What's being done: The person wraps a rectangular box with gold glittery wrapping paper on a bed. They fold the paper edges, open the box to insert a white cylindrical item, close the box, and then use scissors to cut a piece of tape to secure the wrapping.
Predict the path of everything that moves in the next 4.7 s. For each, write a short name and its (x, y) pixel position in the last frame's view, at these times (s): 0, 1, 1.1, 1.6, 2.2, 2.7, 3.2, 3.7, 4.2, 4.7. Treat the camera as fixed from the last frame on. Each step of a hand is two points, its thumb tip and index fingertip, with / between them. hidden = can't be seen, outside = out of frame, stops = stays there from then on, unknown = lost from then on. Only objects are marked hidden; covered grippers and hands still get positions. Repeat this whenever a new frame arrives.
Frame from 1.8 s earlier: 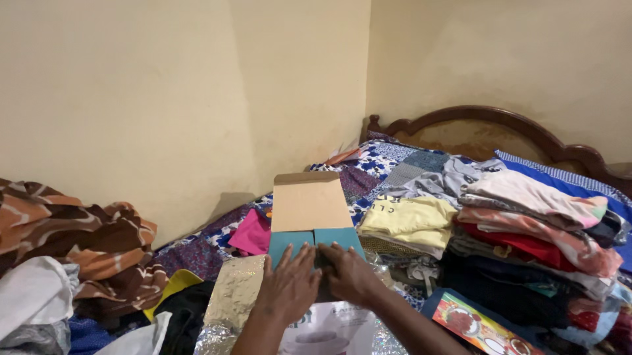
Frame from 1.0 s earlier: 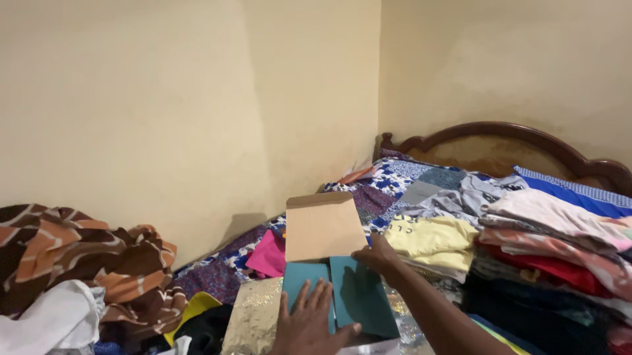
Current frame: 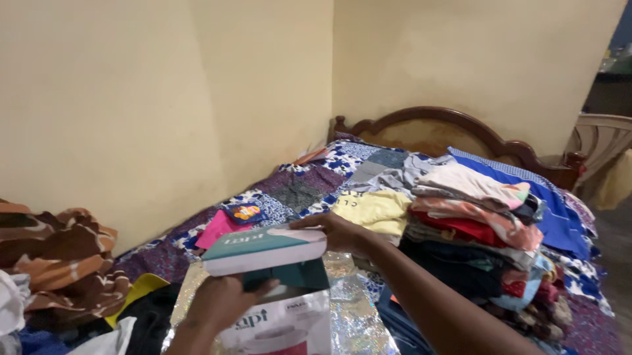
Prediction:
teal and white Tapi box: (275, 306) (277, 315) (281, 309) (282, 305) (282, 302) (285, 299) (285, 299) (283, 295) (277, 289) (230, 250)
left hand: (275, 284)/(257, 263) (276, 301)/(273, 241) (278, 289)/(276, 242) (279, 271)/(275, 244) (288, 301)/(268, 234) (277, 295)/(264, 230) (276, 293)/(265, 229) (259, 247)/(226, 238) (244, 266)/(242, 269) (287, 200)/(269, 193)
right hand: (308, 251)/(290, 227) (326, 254)/(299, 227) (321, 263)/(300, 229) (296, 266)/(302, 255) (277, 271)/(281, 235) (315, 299)/(277, 233) (311, 291)/(280, 236) (296, 240)/(320, 218) (305, 247)/(305, 257) (325, 249)/(310, 257)

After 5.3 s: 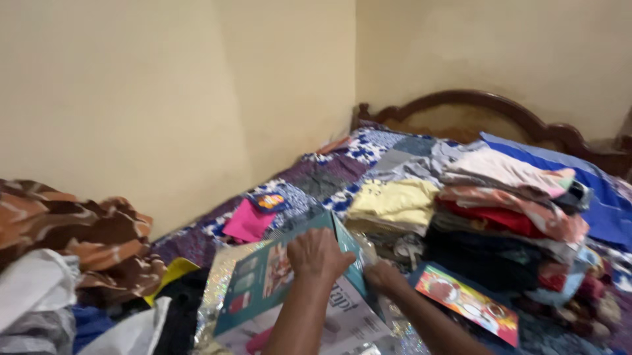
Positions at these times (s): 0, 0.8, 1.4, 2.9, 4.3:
teal and white Tapi box: (296, 301) (319, 290) (312, 298) (314, 308) (317, 297)
left hand: (348, 256)/(328, 253) (269, 288)/(226, 276) (271, 292)/(245, 289) (280, 301)/(262, 286) (315, 326)/(283, 257)
right hand: (364, 272)/(368, 276) (372, 251)/(371, 256) (353, 269)/(360, 258) (335, 292)/(345, 269) (342, 327)/(309, 260)

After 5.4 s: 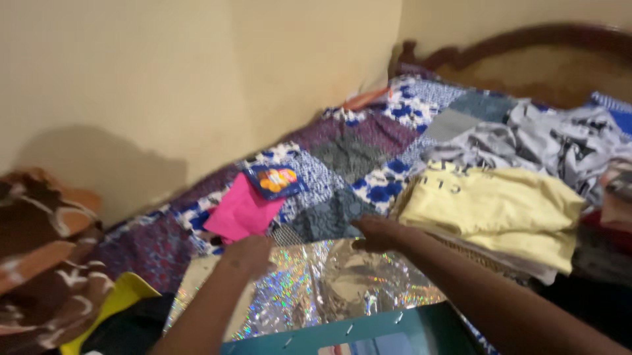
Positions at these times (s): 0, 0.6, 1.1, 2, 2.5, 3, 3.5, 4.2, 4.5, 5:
teal and white Tapi box: (346, 341) (346, 341) (346, 341) (311, 302) (312, 287) (323, 310) (316, 315) stops
gold and silver glittery wrapping paper: (311, 286) (304, 276) (297, 214) outside stops
left hand: (273, 268)/(266, 249) (271, 256)/(251, 246) (245, 181)/(244, 189) (277, 225)/(243, 205) (281, 248)/(225, 222) (288, 265)/(229, 237) (312, 291)/(298, 249) outside/(307, 263) (350, 351)/(313, 257) outside/(312, 253)
right hand: (354, 245)/(352, 223) (340, 219)/(339, 219) (337, 165)/(341, 167) (356, 210)/(379, 206) (357, 231)/(389, 227) (363, 251)/(385, 240) (348, 271)/(359, 236) (358, 336)/(351, 249) (359, 332)/(353, 244) (356, 327)/(353, 241)

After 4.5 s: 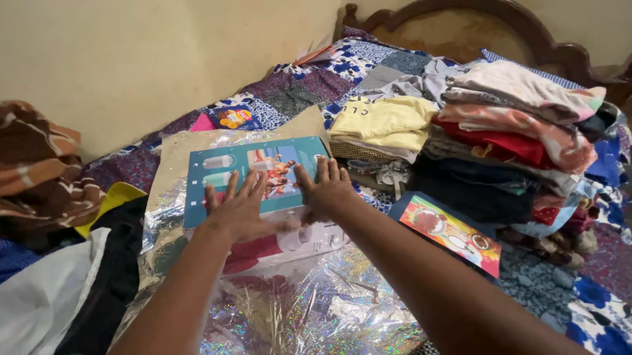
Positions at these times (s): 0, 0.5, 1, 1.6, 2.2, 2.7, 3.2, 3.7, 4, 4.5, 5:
gold and silver glittery wrapping paper: (276, 281) (276, 281) (276, 281) (276, 281) (276, 281) (276, 281) (276, 281) (276, 281) (276, 281) (220, 288) (275, 247)
left hand: (293, 232)/(263, 172) (282, 242)/(262, 169) (275, 227)/(267, 166) (269, 221)/(267, 163) (265, 219)/(260, 159) (266, 269)/(251, 191) (277, 310)/(252, 224) outside/(293, 274) outside/(320, 305) (291, 279)/(290, 278) (268, 287)/(254, 257)
right hand: (303, 226)/(297, 162) (301, 224)/(296, 161) (303, 218)/(291, 168) (303, 213)/(289, 163) (298, 209)/(286, 159) (275, 238)/(255, 182) (283, 282)/(263, 220) (317, 320)/(301, 260) (328, 335)/(306, 279) (313, 338)/(298, 295) (326, 221)/(322, 224)

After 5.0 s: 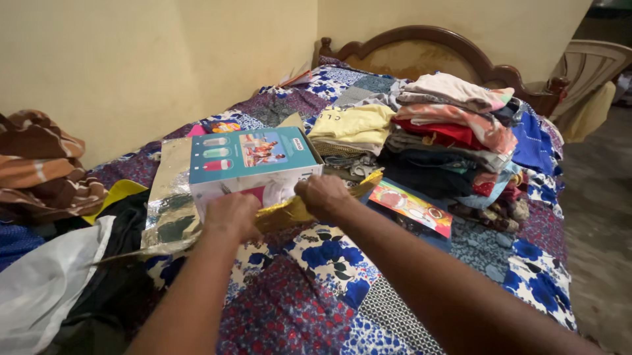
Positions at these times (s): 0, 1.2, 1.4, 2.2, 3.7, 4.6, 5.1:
gold and silver glittery wrapping paper: (267, 217) (249, 193) (248, 191) (248, 194) (257, 201) (246, 194) (252, 188)
left hand: (262, 242)/(249, 219) (209, 167)/(201, 174) (212, 163)/(200, 168) (258, 173)/(245, 173) (253, 171)/(245, 166) (250, 163)/(241, 162) (259, 166)/(247, 161)
right hand: (309, 192)/(307, 196) (309, 154)/(309, 156) (302, 159)/(307, 156) (315, 169)/(324, 169) (324, 165)/(324, 165) (258, 164)/(266, 142) (249, 160)/(256, 146)

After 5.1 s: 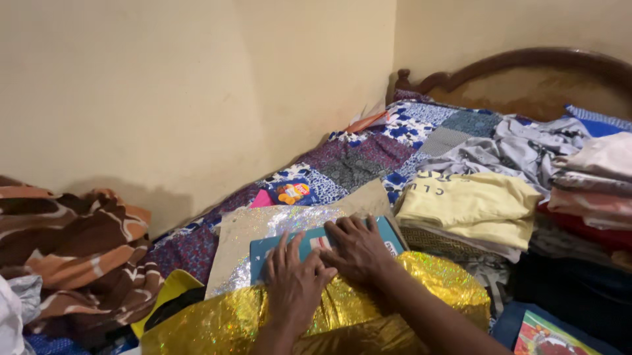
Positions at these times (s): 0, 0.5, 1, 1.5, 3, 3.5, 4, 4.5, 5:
gold and silver glittery wrapping paper: (326, 306) (321, 317) (322, 316) (324, 318) (319, 325) (314, 319) (326, 321) stops
left hand: (335, 268)/(319, 257) (335, 281)/(316, 272) (317, 258)/(299, 227) (334, 264)/(297, 227) (356, 269)/(335, 232) (329, 268)/(319, 229) (336, 267)/(322, 238) (335, 269)/(320, 239) (332, 274)/(327, 252)
right hand: (322, 254)/(330, 230) (326, 261)/(331, 226) (327, 247)/(329, 228) (327, 247)/(329, 227) (338, 264)/(332, 229) (343, 270)/(336, 247) (383, 276)/(378, 242) (350, 295)/(342, 259) (356, 290)/(348, 256)

